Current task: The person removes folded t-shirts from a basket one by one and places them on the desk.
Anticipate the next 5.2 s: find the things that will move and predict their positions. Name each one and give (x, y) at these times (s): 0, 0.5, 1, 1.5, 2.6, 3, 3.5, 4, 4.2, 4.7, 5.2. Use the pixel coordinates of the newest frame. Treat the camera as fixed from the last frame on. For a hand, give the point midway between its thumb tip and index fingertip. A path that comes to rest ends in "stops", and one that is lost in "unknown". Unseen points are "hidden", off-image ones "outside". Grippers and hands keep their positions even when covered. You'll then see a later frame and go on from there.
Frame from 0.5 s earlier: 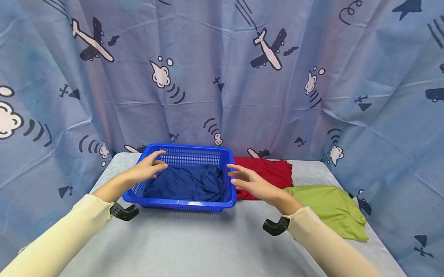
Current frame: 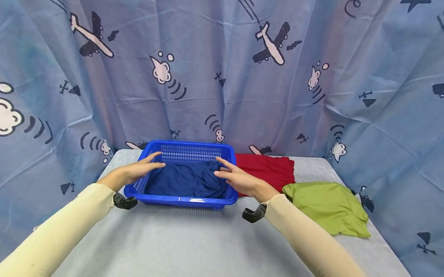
navy blue folded t-shirt: (186, 180) (186, 180) (186, 180) (186, 180) (186, 180) (185, 181) (184, 181) (184, 178) (183, 176) (186, 173) (190, 171)
left hand: (172, 159) (172, 162) (173, 163) (172, 165) (178, 163) (180, 175) (174, 172) (171, 164) (169, 162) (168, 158) (171, 155)
right hand: (223, 166) (218, 167) (219, 168) (218, 169) (219, 167) (212, 170) (214, 171) (216, 166) (218, 165) (225, 160) (230, 156)

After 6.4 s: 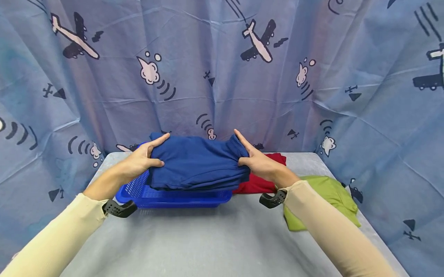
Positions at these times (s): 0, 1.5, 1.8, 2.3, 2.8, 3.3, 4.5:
navy blue folded t-shirt: (198, 163) (256, 180) (266, 186) (278, 203) (277, 218) (272, 221) (271, 221)
left hand: (177, 149) (229, 167) (238, 172) (252, 190) (249, 210) (242, 214) unknown
right hand: (244, 146) (303, 164) (313, 169) (321, 186) (317, 202) (314, 206) unknown

